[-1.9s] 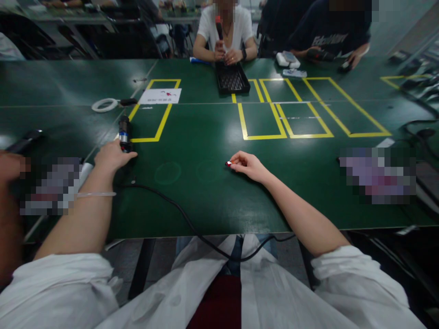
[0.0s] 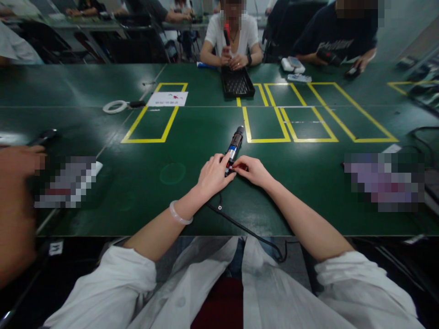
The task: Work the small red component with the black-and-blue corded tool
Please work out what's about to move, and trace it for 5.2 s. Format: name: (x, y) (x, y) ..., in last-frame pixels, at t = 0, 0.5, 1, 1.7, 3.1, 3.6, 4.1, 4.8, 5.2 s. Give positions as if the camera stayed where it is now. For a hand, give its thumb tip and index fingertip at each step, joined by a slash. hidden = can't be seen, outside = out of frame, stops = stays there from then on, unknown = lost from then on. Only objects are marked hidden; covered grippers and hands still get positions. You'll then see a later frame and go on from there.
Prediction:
black-and-blue corded tool: (233, 151) (231, 149) (167, 139) (140, 134) stops
small red component: (232, 168) (224, 167) (160, 157) hidden (233, 168) stops
left hand: (233, 173)/(231, 154) (227, 170)/(226, 152) (170, 155)/(161, 143) (147, 151)/(135, 147) (233, 162)/(233, 168) (235, 164)/(233, 169) (236, 168)/(233, 168) (234, 170)/(232, 165) (234, 172)/(232, 164)

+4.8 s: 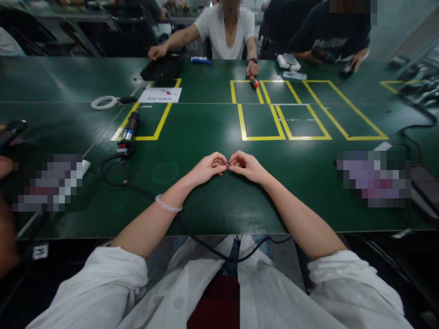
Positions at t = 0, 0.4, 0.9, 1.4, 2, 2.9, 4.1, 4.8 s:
black-and-blue corded tool: (130, 133) (130, 133) (130, 133) (130, 133) (130, 133) (130, 133) (135, 133) (219, 144)
left hand: (228, 168)/(226, 163) (228, 171)/(226, 163) (228, 171)/(226, 165) (228, 171)/(225, 165) (228, 171)/(226, 165) (228, 168)/(225, 164) (148, 152)/(135, 145) (221, 169)/(216, 151)

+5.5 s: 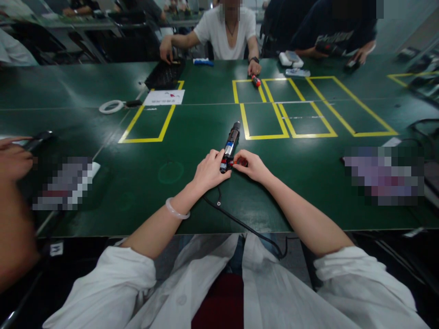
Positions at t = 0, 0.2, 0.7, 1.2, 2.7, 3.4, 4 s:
black-and-blue corded tool: (230, 147) (230, 147) (231, 147) (232, 147) (149, 137) (140, 136) (140, 136)
left hand: (229, 171)/(226, 153) (229, 171)/(226, 152) (230, 171)/(226, 151) (233, 168)/(226, 151) (155, 149)/(145, 141) (140, 144)/(134, 144) (233, 166)/(236, 155)

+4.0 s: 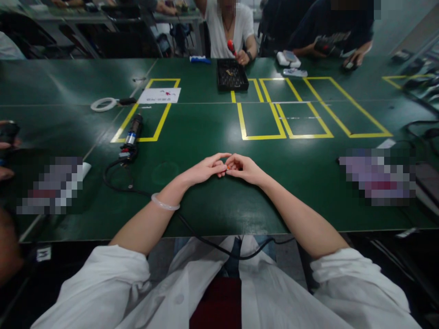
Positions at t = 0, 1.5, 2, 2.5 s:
left hand: (230, 167)/(233, 156) (229, 171)/(227, 168) stops

